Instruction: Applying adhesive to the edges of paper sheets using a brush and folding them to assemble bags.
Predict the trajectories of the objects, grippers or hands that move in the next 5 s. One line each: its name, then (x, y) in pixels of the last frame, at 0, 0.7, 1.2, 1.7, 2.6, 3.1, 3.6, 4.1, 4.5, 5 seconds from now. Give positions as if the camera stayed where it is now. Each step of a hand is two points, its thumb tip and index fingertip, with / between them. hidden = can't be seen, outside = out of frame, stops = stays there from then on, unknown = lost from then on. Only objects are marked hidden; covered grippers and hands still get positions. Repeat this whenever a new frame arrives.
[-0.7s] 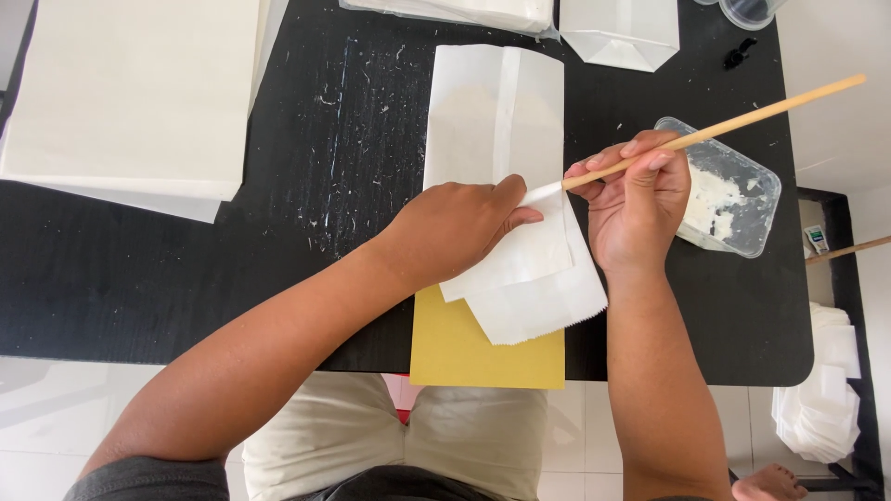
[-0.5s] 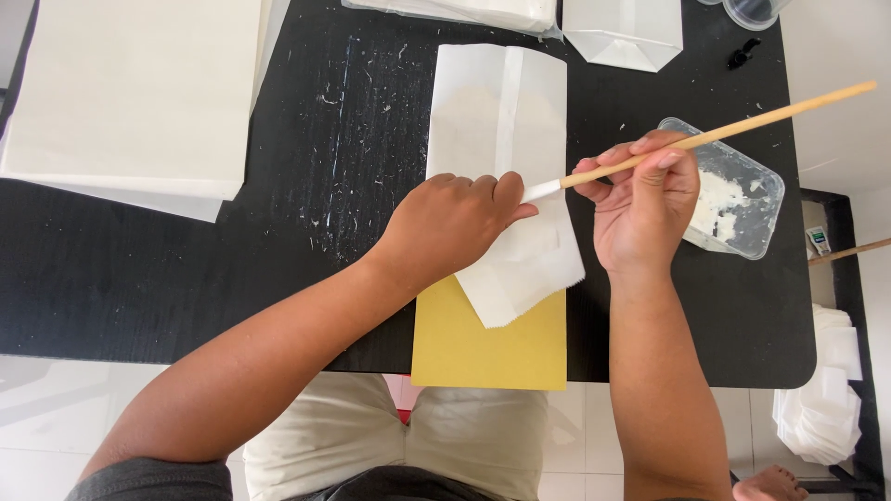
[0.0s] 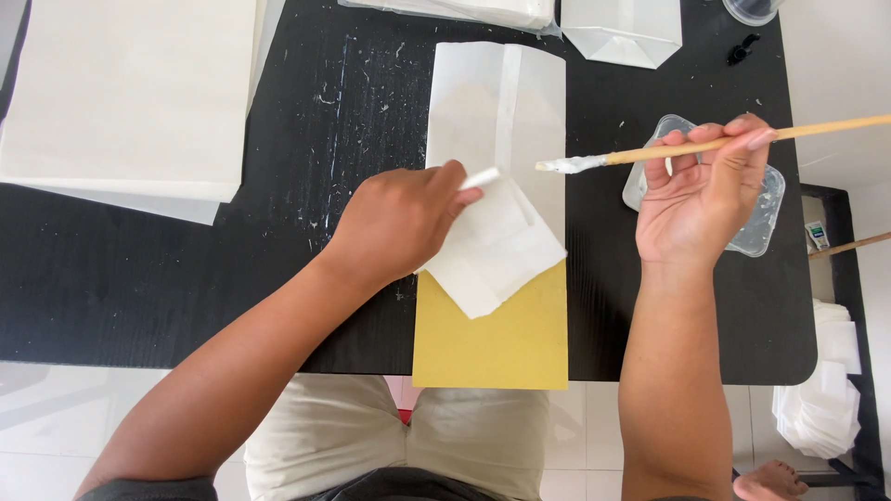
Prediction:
long wooden-handled glue brush: (727, 142) (687, 151) (715, 150) (686, 146) (678, 139) (669, 151) (665, 157) (662, 176) (686, 171) (688, 162)
small folded white paper bag with serrated edge: (490, 244) (487, 228) (505, 205) (511, 221) (507, 222) (510, 244) (505, 234) (488, 203) (473, 160) (476, 167)
left hand: (474, 197)/(440, 203) (469, 175)/(497, 184) (446, 148)/(499, 134) (512, 220)/(522, 188) (509, 235)/(500, 225) (501, 238)/(491, 233) (495, 219)/(490, 220) (479, 186)/(478, 197) (446, 161)/(456, 148) (383, 141)/(464, 148)
right hand: (760, 135)/(726, 132) (687, 148)/(662, 147) (719, 147)/(698, 138) (665, 152)/(646, 143) (640, 159)/(617, 156) (642, 179)/(613, 159) (660, 169)/(630, 166) (663, 170)/(647, 171) (726, 165)/(713, 160) (728, 158)/(699, 153)

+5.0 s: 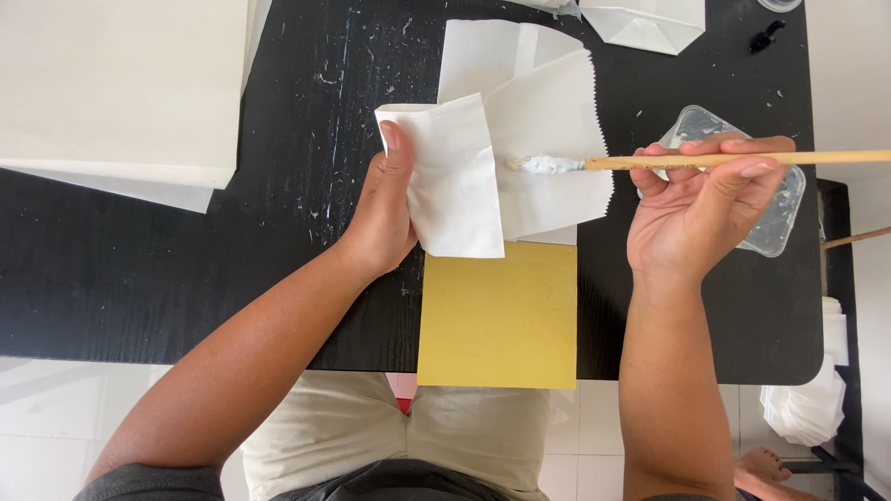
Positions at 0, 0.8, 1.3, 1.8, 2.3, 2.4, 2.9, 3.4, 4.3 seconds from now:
long wooden-handled glue brush: (717, 160) (746, 157) (711, 145) (691, 174) (687, 181) (687, 185) (672, 215) (703, 187) (745, 181)
small folded white paper bag with serrated edge: (490, 159) (493, 153) (503, 203) (506, 214) (503, 226) (499, 224) (484, 202) (464, 158) (487, 177)
left hand: (392, 129)/(476, 137) (412, 138)/(461, 126) (435, 156)/(482, 186) (522, 229)/(509, 234) (512, 216)/(462, 240) (510, 212)/(478, 234) (494, 185)/(471, 210) (445, 138)/(452, 130) (449, 176)/(503, 137)
right hand: (763, 157)/(728, 150) (807, 160)/(767, 144) (744, 140)/(710, 138) (692, 179)/(692, 161) (694, 184)/(693, 169) (695, 185)/(696, 172) (671, 218)/(695, 201) (742, 190)/(744, 176) (754, 182)/(748, 165)

